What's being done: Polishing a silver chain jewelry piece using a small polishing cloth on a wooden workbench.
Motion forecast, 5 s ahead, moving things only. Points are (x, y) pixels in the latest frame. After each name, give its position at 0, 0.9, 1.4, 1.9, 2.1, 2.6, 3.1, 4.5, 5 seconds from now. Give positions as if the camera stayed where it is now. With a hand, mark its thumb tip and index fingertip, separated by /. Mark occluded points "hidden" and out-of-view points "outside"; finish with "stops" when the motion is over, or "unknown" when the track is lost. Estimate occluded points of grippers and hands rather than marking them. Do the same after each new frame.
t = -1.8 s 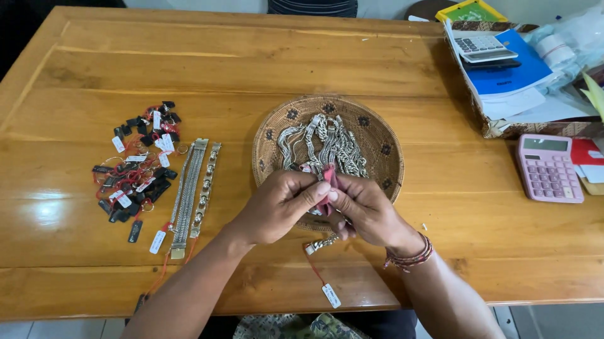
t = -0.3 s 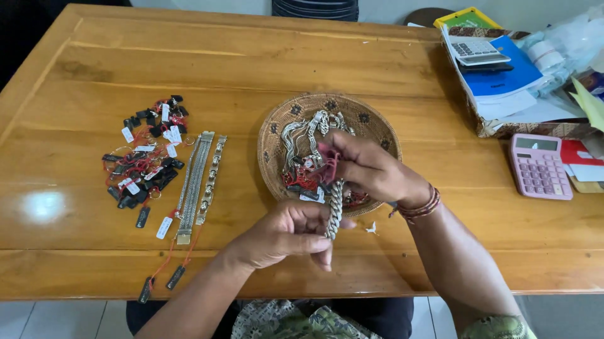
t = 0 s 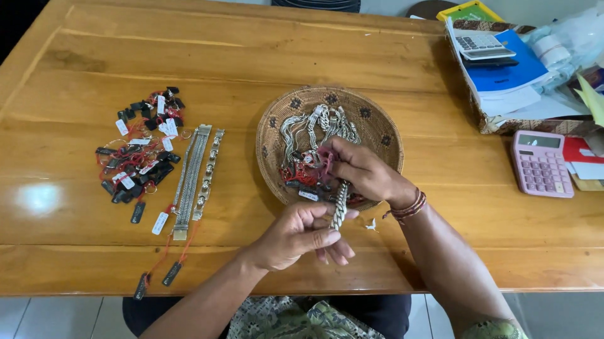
thick silver curb chain bracelet: (340, 207) (330, 204) (326, 205) (325, 209) (330, 209) (331, 210) (327, 235) (324, 241) (318, 244)
small pink polishing cloth: (327, 164) (321, 236) (321, 235) (341, 219) (323, 232) (326, 239) (327, 223) (327, 221) (329, 215)
left hand: (339, 238)/(353, 222) (328, 247)/(343, 201) (326, 249)/(334, 192) (332, 248)/(333, 184) (333, 253)/(334, 185) (337, 259)/(338, 189) (331, 263)/(334, 196) (328, 265)/(331, 214) (316, 262)/(318, 258)
right hand: (329, 166)/(318, 164) (326, 221)/(337, 236) (324, 223)/(331, 229) (347, 232)/(345, 220) (330, 239)/(330, 236) (331, 232)/(331, 239) (330, 227)/(322, 239) (326, 220)/(320, 239) (328, 222)/(328, 201)

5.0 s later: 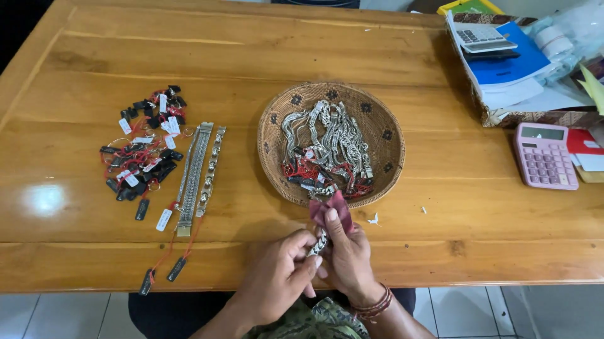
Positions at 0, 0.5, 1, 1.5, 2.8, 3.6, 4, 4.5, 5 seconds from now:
thick silver curb chain bracelet: (320, 239) (311, 234) (311, 240) (314, 230) (315, 218) (311, 234) (318, 223) (309, 229) (313, 219)
small pink polishing cloth: (330, 211) (335, 230) (307, 231) (316, 232) (312, 245) (332, 253) (313, 249) (311, 262) (312, 240)
left hand: (318, 258)/(320, 254) (312, 260)/(319, 248) (315, 262)/(326, 248) (316, 264)/(326, 248) (306, 249)/(320, 249) (311, 267)/(322, 245) (322, 279)/(323, 230) (307, 273)/(320, 226) (318, 278)/(325, 249)
right hand: (330, 218)/(330, 196) (343, 225)/(334, 237) (321, 248)/(326, 245) (319, 243)/(332, 236) (328, 257)/(324, 258) (334, 248)/(333, 245) (314, 241)/(318, 260) (314, 253)/(305, 248) (311, 237)/(310, 252)

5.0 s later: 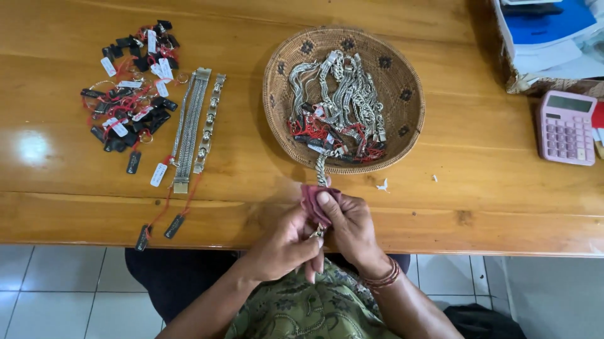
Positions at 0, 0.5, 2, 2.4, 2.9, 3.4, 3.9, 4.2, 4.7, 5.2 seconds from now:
thick silver curb chain bracelet: (321, 181) (322, 183) (315, 175) (323, 153) (351, 133) (332, 109) (342, 115) (350, 120) (342, 119) (350, 128)
small pink polishing cloth: (319, 202) (314, 213) (326, 161) (336, 135) (357, 96) (345, 99) (356, 86) (357, 94) (354, 105) (361, 101)
left hand: (323, 242)/(331, 213) (320, 240)/(319, 180) (318, 194)/(324, 192) (323, 164)/(316, 184) (346, 134)/(345, 160) (335, 119)/(333, 144) (339, 129)/(327, 144) (347, 126)/(335, 143) (339, 111)/(339, 143) (348, 127)/(341, 155)
right hand: (318, 200)/(316, 216) (315, 208)/(315, 220) (329, 145)/(327, 152) (341, 118)/(337, 125) (362, 91)/(352, 105) (349, 82)/(345, 94) (354, 75)/(346, 93) (363, 86)/(352, 101) (352, 101)/(339, 98) (365, 94)/(351, 102)

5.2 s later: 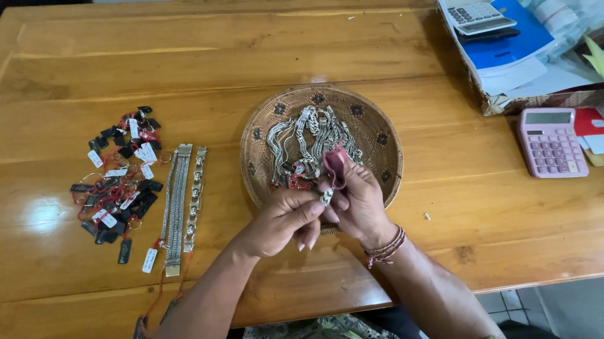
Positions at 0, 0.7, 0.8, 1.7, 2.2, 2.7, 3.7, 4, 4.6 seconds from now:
thick silver curb chain bracelet: (327, 196) (324, 196) (324, 194) (326, 189) (330, 192) (310, 187) (324, 182) (321, 182) (306, 172)
small pink polishing cloth: (334, 166) (336, 160) (347, 158) (327, 167) (336, 160) (320, 169) (337, 150) (339, 151) (343, 167)
left hand: (323, 198)/(320, 228) (325, 204)/(330, 198) (321, 206)/(328, 197) (319, 198)/(326, 212) (325, 203)/(326, 206) (312, 194)/(321, 211) (315, 199)/(322, 209) (312, 198)/(314, 215) (317, 199)/(325, 168)
right hand: (337, 158)/(324, 168) (344, 144)/(336, 164) (346, 142)/(336, 161) (333, 156)/(331, 174) (336, 145)/(324, 173) (329, 164)/(324, 175) (339, 148)/(336, 166) (340, 153)/(337, 172) (349, 158)/(335, 169)

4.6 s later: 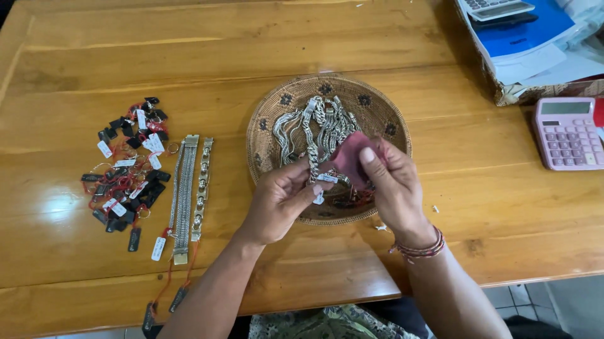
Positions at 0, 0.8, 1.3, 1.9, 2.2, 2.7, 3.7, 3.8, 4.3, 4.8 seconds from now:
thick silver curb chain bracelet: (313, 162) (316, 180) (314, 181) (300, 149) (294, 149) (311, 174) (311, 172) (307, 170) (308, 177) (302, 164)
small pink polishing cloth: (351, 157) (321, 156) (324, 164) (311, 189) (325, 189) (312, 165) (311, 153) (305, 170) (301, 165) (322, 169)
left hand: (325, 189)/(333, 158) (322, 193)/(329, 168) (321, 197)/(330, 174) (237, 125)/(320, 98) (214, 140)/(319, 106) (226, 156)/(332, 140) (216, 149)/(328, 145) (217, 152)/(332, 134) (222, 153)/(331, 128) (285, 151)/(327, 126)
right hand: (357, 148)/(343, 159) (313, 154)/(319, 165) (318, 165)/(320, 166) (311, 181)/(310, 197) (324, 188)/(324, 177) (299, 167)/(312, 155) (309, 158)/(314, 147) (307, 172)/(308, 158) (300, 163)/(301, 155) (314, 169)/(322, 155)

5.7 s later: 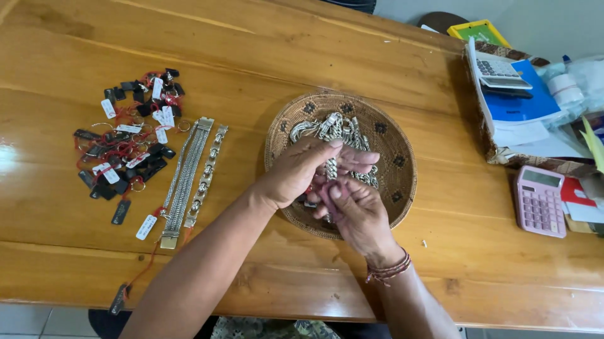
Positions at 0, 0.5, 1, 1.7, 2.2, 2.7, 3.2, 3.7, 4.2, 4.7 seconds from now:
thick silver curb chain bracelet: (331, 169) (331, 171) (335, 178) (325, 178) (326, 176) (329, 172) (331, 171) (328, 173) (326, 177) (331, 183)
small pink polishing cloth: (332, 196) (342, 192) (344, 197) (347, 200) (332, 202) (340, 200) (343, 200) (347, 206) (343, 197) (348, 201)
left hand: (336, 146)/(365, 170) (333, 141)/(371, 158) (344, 155)/(376, 168) (336, 137)/(363, 165) (338, 142)/(366, 164) (323, 140)/(359, 132) (325, 140)/(361, 142) (323, 144)/(363, 151) (326, 146)/(367, 155) (331, 155)/(366, 168)
right hand: (338, 191)/(325, 185) (352, 181)/(334, 195) (365, 173)/(336, 198) (343, 205)/(333, 184) (336, 194)/(323, 197) (348, 190)/(334, 199) (349, 185)/(333, 201) (362, 184)/(339, 194) (346, 187)/(334, 185) (351, 183)/(339, 195)

